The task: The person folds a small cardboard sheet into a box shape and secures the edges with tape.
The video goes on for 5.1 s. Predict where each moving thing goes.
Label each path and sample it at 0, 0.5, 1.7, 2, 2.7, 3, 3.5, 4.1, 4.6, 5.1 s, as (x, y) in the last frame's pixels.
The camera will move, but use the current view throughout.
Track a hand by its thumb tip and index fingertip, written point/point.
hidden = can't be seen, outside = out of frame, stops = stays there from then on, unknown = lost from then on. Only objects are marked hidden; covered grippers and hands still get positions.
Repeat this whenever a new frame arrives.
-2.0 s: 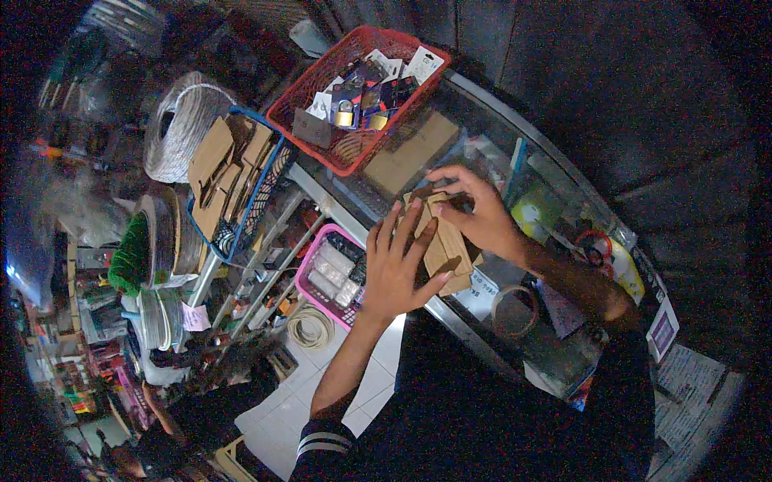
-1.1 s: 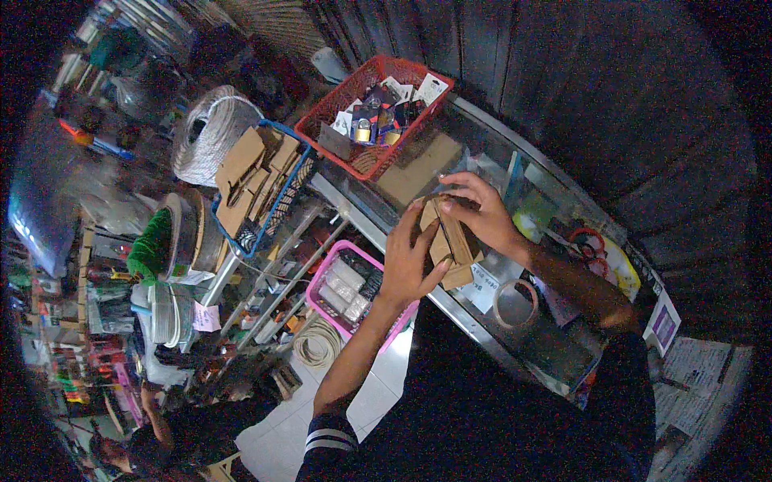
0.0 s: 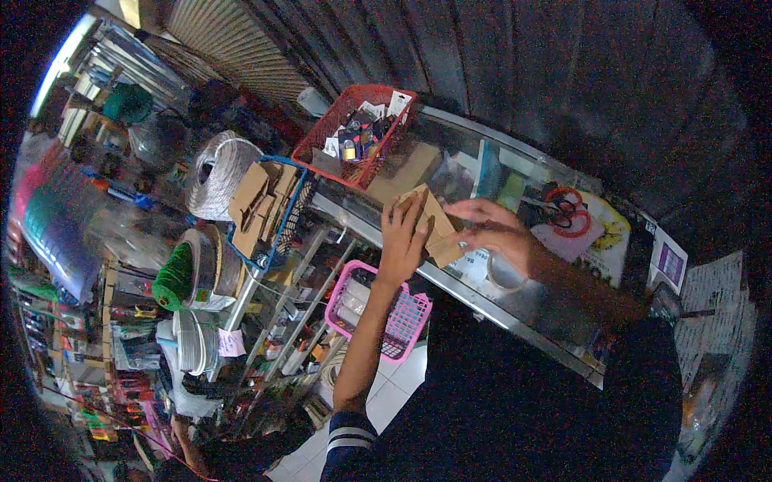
left hand: (426, 224)/(421, 196) (422, 218)/(419, 192) (447, 234)/(407, 186) (444, 238)/(411, 186) (446, 232)/(413, 189) (447, 232)/(411, 189) (446, 229)/(414, 190) (441, 224)/(421, 198) stops
right hand: (469, 236)/(453, 210) (475, 263)/(456, 239) (484, 228)/(450, 226) (478, 219)/(454, 223) (475, 224)/(451, 233) (476, 238)/(459, 242) (453, 241)/(451, 248) (463, 240)/(460, 249) stops

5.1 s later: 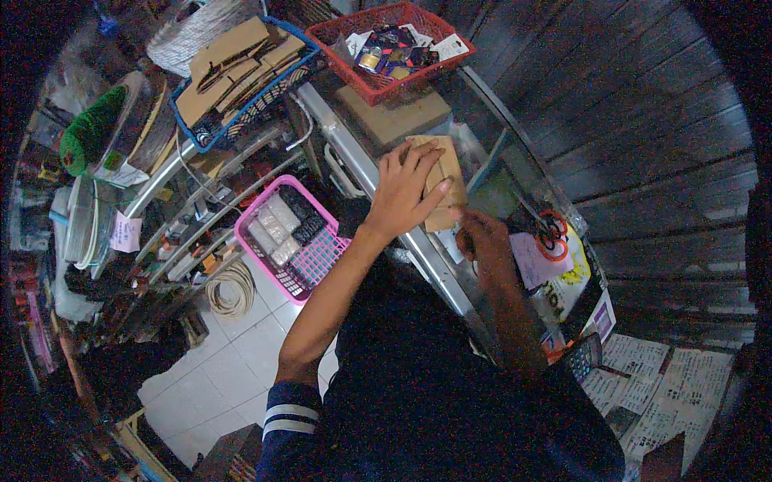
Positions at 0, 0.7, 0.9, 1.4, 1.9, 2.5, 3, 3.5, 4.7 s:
left hand: (449, 185)/(437, 151) (452, 186)/(440, 147) (452, 187)/(440, 147) (450, 192)/(439, 147) (445, 197)/(438, 147) (443, 195)/(437, 146) (438, 186)/(436, 146) (430, 174)/(434, 145) (428, 177)/(435, 145)
right hand: (458, 213)/(451, 216) (465, 210)/(453, 215) (467, 209)/(451, 213) (471, 212)/(447, 210) (466, 210)/(443, 207) (464, 212)/(443, 209) (468, 219)/(463, 202) (454, 209)/(452, 178) (450, 229)/(449, 190)

